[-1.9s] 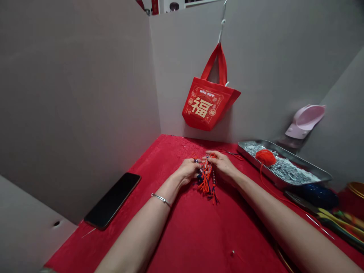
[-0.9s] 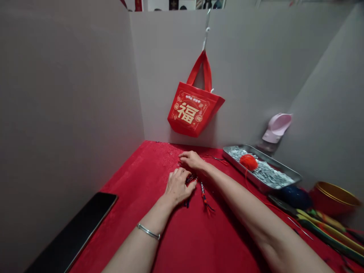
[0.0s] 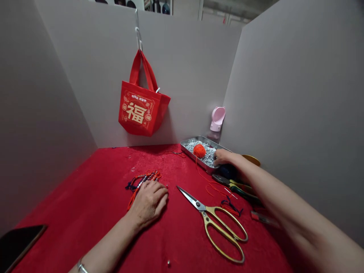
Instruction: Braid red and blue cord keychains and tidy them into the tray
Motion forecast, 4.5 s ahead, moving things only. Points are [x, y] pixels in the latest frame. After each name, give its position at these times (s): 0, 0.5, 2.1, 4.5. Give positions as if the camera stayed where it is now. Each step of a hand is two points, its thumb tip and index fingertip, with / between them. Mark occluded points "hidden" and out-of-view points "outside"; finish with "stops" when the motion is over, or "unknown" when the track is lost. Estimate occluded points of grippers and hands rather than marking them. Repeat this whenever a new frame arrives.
loose red and blue cord scraps: [230, 206] [230, 206] [320, 240] outside
left hand: [165, 195]/[170, 192] [164, 193]/[168, 189] [177, 203]/[185, 198] [230, 186]/[230, 178]
right hand: [213, 159]/[214, 159] [213, 157]/[212, 155] [260, 193]/[264, 198] unknown

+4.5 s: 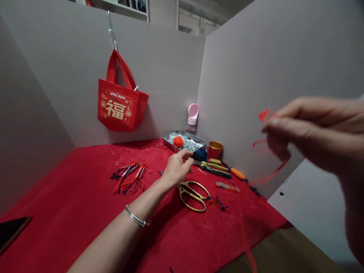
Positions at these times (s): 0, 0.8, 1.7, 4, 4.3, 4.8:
loose red and blue cord scraps: [266, 129] [260, 169] [202, 112] hidden hidden hidden
left hand: [193, 160]/[194, 156] [187, 186]/[193, 185] [188, 169]/[210, 174] [147, 171]/[151, 168] [143, 171]/[145, 173] [142, 169]/[143, 173]
right hand: [259, 139]/[256, 147] [254, 174]/[256, 180] [201, 113]/[201, 117] [187, 150]/[185, 149] [185, 153]/[182, 153] [192, 143]/[187, 143]

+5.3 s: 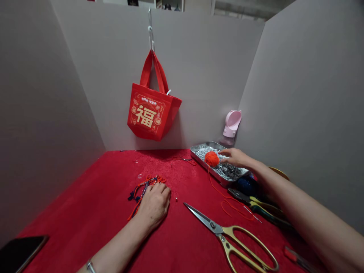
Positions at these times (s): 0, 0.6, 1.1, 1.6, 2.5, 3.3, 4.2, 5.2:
red yarn ball: [212, 159] [208, 148] [203, 188] [212, 208] [232, 252] [203, 206] hidden [184, 247]
dark blue yarn ball: [246, 184] [246, 184] [246, 184] [246, 184] [246, 184] [246, 184] [246, 184] [197, 195]
left hand: [169, 193]/[170, 196] [186, 178]/[182, 163] [201, 181]/[207, 184] unknown
right hand: [223, 162]/[217, 155] [212, 158]/[205, 143] [207, 214]/[199, 203] [210, 227]/[215, 233] [224, 213]/[229, 219] [216, 208]/[214, 227] [262, 195]/[263, 186] [208, 227]/[200, 194]

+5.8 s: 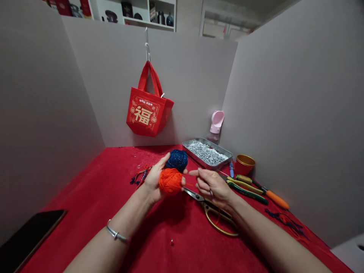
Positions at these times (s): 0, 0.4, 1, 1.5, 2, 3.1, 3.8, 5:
red yarn ball: [171, 181] [172, 190] [169, 181] [173, 184] [175, 186] [181, 191] [184, 189] hidden
dark blue yarn ball: [177, 161] [184, 169] [177, 155] [183, 159] [185, 163] [183, 173] [196, 185] hidden
metal tray of silver pieces: [206, 153] [206, 153] [207, 154] [202, 152] [199, 152] [201, 155] stops
left hand: [171, 156]/[184, 165] [180, 161]/[191, 177] [172, 153]/[180, 158] [179, 158]/[185, 164] [182, 162]/[187, 167] [189, 176]/[185, 171] [200, 194]/[199, 174] [170, 171]/[170, 169]
right hand: [199, 168]/[190, 173] [192, 172]/[192, 181] [222, 166]/[218, 165] [199, 167]/[202, 167] [193, 164]/[193, 163] [192, 192]/[192, 198] [198, 186]/[192, 176] unknown

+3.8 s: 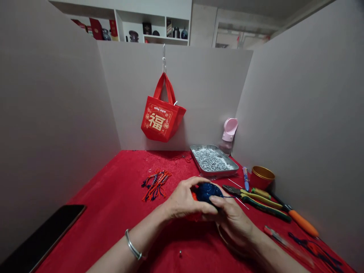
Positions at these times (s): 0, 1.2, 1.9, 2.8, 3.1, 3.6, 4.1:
red yarn ball: [195, 196] hidden [205, 149] stops
dark blue yarn ball: [208, 194] hidden [198, 152] stops
small red cord loop: hidden [184, 155] [184, 155] [178, 160] [177, 162] [210, 162] [208, 167]
left hand: [213, 203]/[211, 183] [181, 176]/[181, 174] [183, 176]/[184, 177] [184, 179]/[183, 181] [184, 181]/[183, 181] [189, 204]/[189, 198] [138, 238]/[146, 237]

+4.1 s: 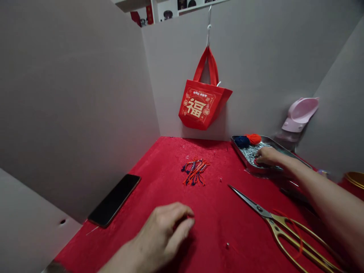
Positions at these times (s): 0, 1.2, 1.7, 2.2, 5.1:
left hand: [189, 216]/[196, 217] [185, 147]/[183, 146] [186, 145]/[184, 144] [207, 153]/[207, 152] [228, 227]/[230, 230]

